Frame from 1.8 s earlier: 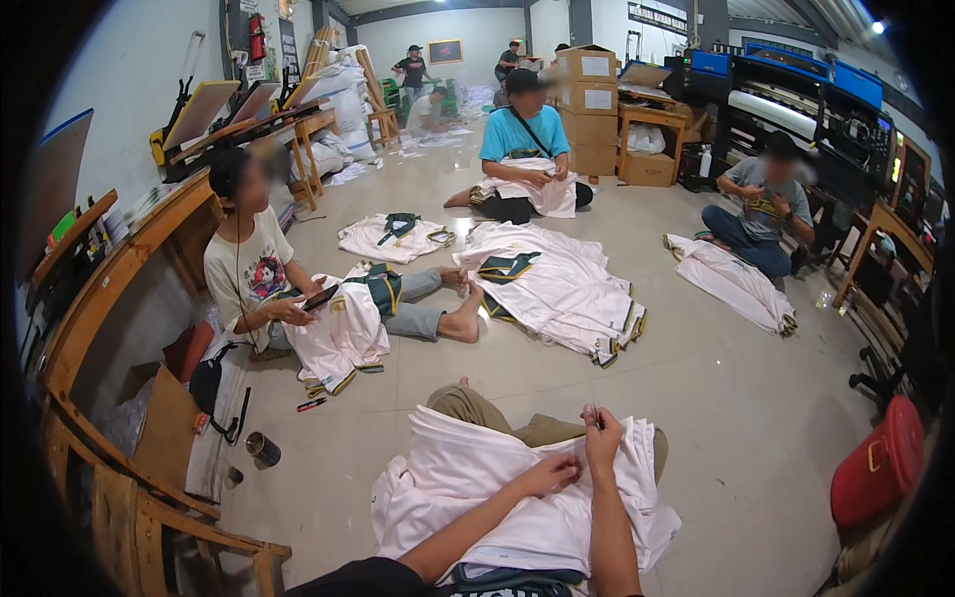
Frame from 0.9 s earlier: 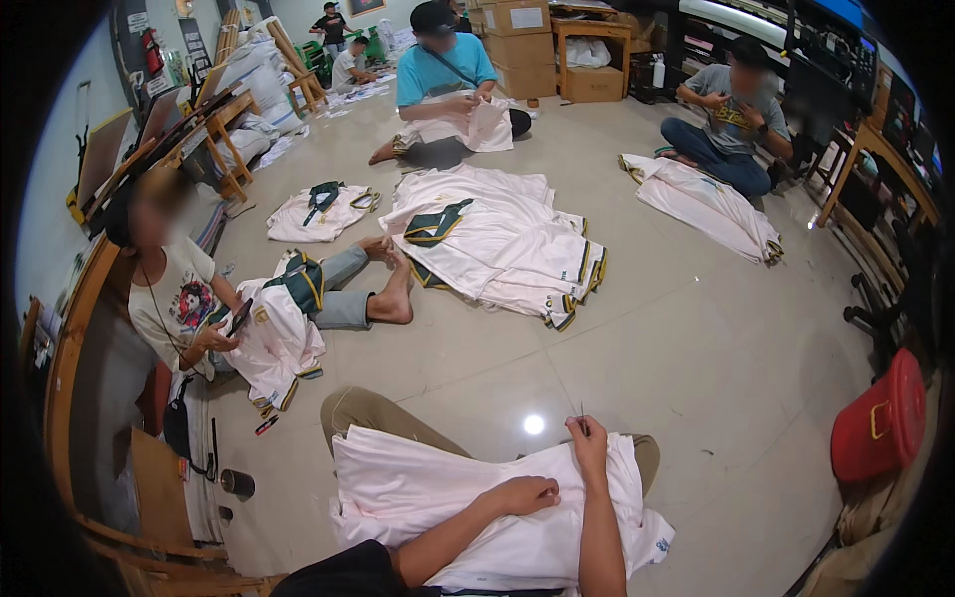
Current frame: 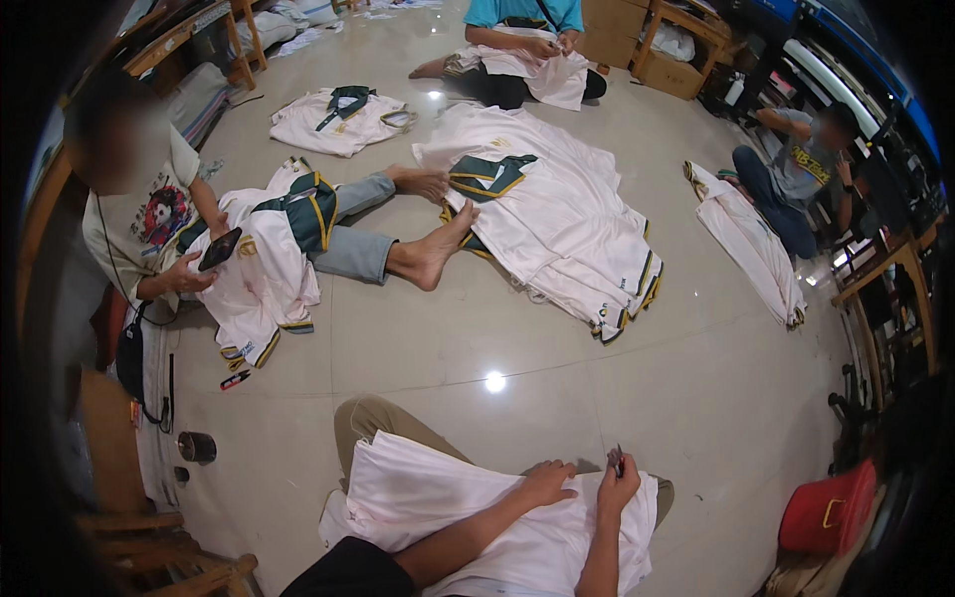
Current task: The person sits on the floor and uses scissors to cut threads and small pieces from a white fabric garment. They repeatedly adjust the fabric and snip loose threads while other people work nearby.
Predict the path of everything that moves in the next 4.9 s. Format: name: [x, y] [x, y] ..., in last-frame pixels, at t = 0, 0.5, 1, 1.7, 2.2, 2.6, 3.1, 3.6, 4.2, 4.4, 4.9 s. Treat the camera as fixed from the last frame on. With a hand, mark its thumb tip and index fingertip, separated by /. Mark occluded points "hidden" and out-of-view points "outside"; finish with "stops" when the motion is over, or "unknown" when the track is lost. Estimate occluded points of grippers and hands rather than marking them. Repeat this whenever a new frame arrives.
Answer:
red-handled thread snips: [619, 464] [611, 482] [654, 492] [652, 502] [649, 505] [645, 495] [655, 491] [639, 491] [635, 510] [626, 503] [620, 499]
white jersey with green collar: [492, 522] [498, 526] [505, 536] [504, 532] [506, 533] [492, 531] [475, 518] [471, 516] [496, 538] stops
left hand: [574, 494]/[571, 477] [568, 486]/[559, 473] [584, 511]/[573, 513] [604, 491]/[594, 476] [615, 478]/[614, 463] [612, 487]/[616, 471] [617, 487]/[622, 478] [615, 481]/[611, 480] [607, 473]/[604, 474] stops
right hand: [611, 456]/[612, 460] [603, 470]/[597, 479] [648, 478]/[638, 484] [637, 490]/[631, 490] [636, 492]/[628, 491] [629, 486]/[633, 481] [637, 486]/[633, 490] [625, 488]/[624, 489] [622, 513]/[632, 510] [621, 509]/[626, 509] [615, 505]/[626, 498]

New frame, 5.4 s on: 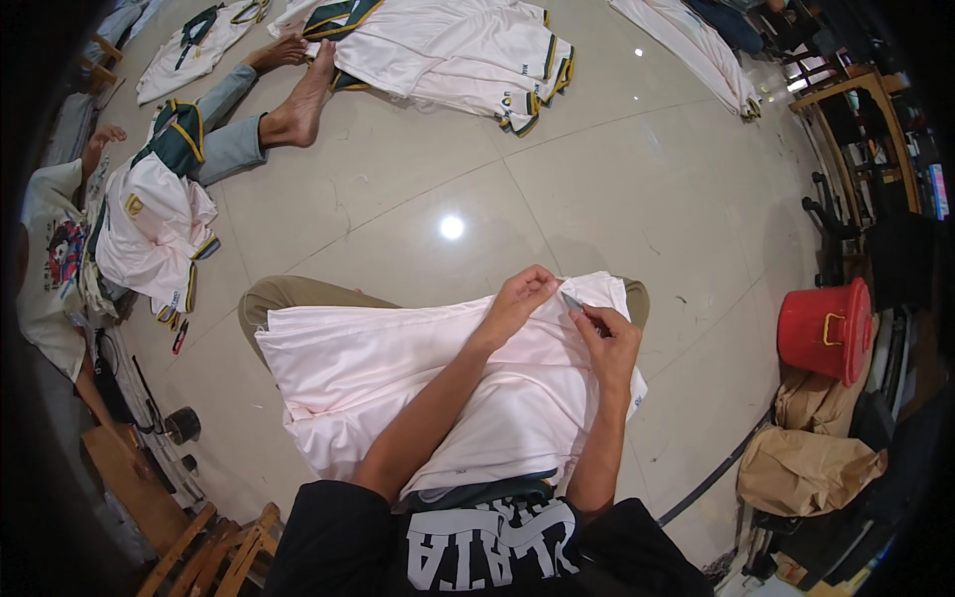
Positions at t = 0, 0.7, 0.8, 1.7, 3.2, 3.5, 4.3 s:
red-handled thread snips: [580, 310] [604, 326] [607, 325] [599, 303] [571, 323] stops
left hand: [555, 283]/[556, 287] [545, 297]/[545, 284] [554, 306]/[554, 294] [565, 300]/[564, 301] [558, 277]/[557, 283] stops
right hand: [577, 315]/[588, 307] [588, 312]/[588, 317] [591, 312]/[591, 319] [591, 313]/[591, 310] [585, 314]/[560, 331] [583, 311]/[559, 329] [580, 305]/[566, 332]

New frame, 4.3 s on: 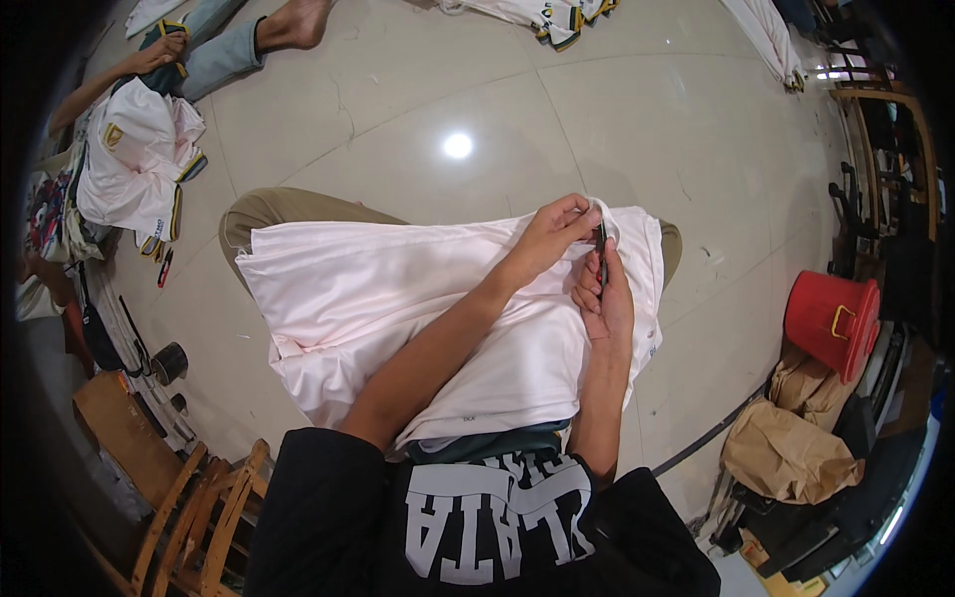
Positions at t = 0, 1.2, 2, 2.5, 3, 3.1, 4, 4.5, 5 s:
red-handled thread snips: [601, 251] [597, 250] [594, 247] [622, 252] [644, 261] [650, 260] [642, 265] stops
left hand: [598, 209]/[597, 225] [592, 207]/[590, 219] [592, 208]/[593, 219] [587, 206]/[588, 217] [593, 229]/[596, 206] [600, 231]/[601, 221] [606, 226]/[615, 223] stops
right hand: [614, 241]/[596, 268] [612, 242]/[590, 266] [611, 239]/[590, 263] [613, 236]/[615, 236] [625, 252]/[624, 250] [634, 255]/[633, 253] [638, 277]/[649, 265] stops

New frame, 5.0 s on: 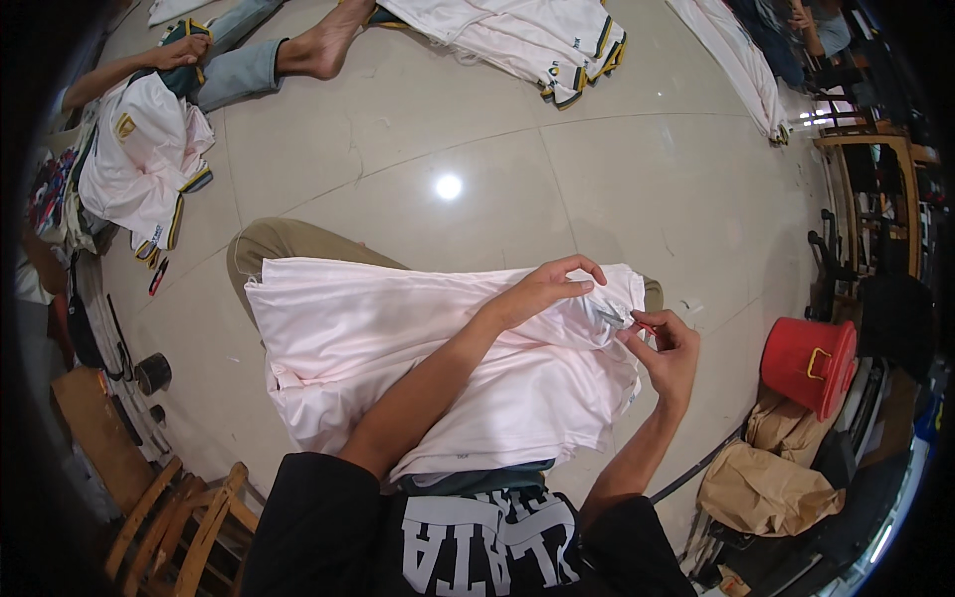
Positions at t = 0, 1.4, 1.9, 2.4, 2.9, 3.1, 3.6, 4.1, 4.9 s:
red-handled thread snips: [627, 322] [635, 309] [674, 320] [596, 293] [394, 348] [348, 293] [338, 280] [346, 258] [324, 228]
white jersey with green collar: [445, 363] [445, 363] [452, 368] [448, 374] [438, 371] [443, 370] [439, 381] [433, 387] [434, 393]
left hand: [595, 287]/[604, 284] [596, 282]/[601, 281] [542, 355]/[554, 316] [429, 355]/[420, 338] [311, 324]/[274, 314] [287, 346]/[265, 317] [279, 347]/[272, 311] [281, 331]/[283, 313] [306, 303]/[296, 293]
right hand: [626, 333]/[636, 318] [618, 313]/[615, 309] [644, 320]/[656, 319] [576, 281]/[567, 290] [381, 366]/[378, 374] [334, 307]/[329, 325] [309, 309]/[316, 314] [330, 281]/[331, 302] [295, 247]/[295, 267]

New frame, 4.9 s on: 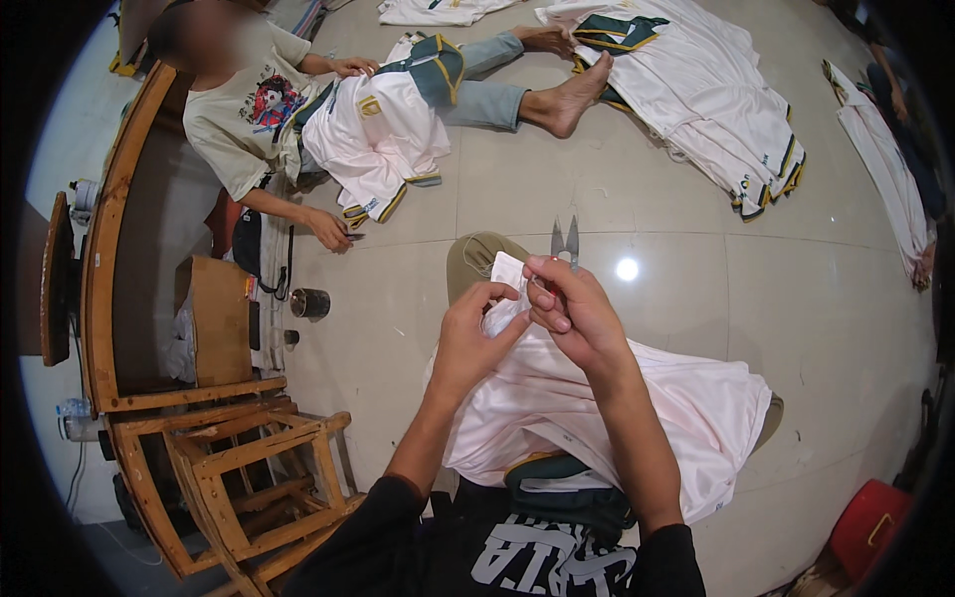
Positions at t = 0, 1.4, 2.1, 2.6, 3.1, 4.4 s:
red-handled thread snips: [564, 257] [541, 315] [563, 290] [553, 301] [542, 318] [550, 338]
left hand: [518, 307]/[512, 297] [508, 283]/[508, 290] [506, 319]/[497, 297] [509, 302]/[509, 302] [504, 288]/[502, 294] [495, 312]/[519, 329]
right hand: [539, 261]/[530, 275] [532, 327]/[544, 314] [532, 290]/[535, 299] [525, 309]/[534, 306] [536, 338]/[551, 324] [522, 342]/[534, 327]

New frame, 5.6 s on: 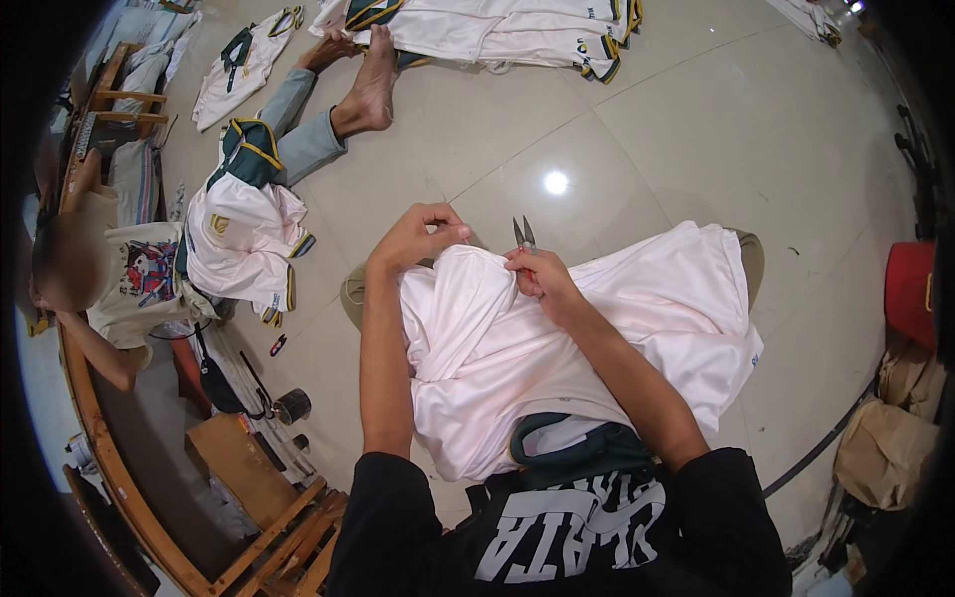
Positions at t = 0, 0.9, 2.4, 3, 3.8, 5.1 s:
red-handled thread snips: [527, 243] [500, 255] [502, 262] [515, 254] [498, 262] [520, 272]
left hand: [467, 234]/[460, 239] [463, 222]/[467, 241] [469, 227]/[470, 246] [472, 250]/[469, 259] [470, 240]/[477, 230] [448, 258]/[458, 245]
right hand: [510, 262]/[507, 262] [490, 266]/[504, 258] [495, 272]/[508, 267] [496, 275]/[502, 274] [493, 275]/[496, 263] [498, 292]/[505, 283]

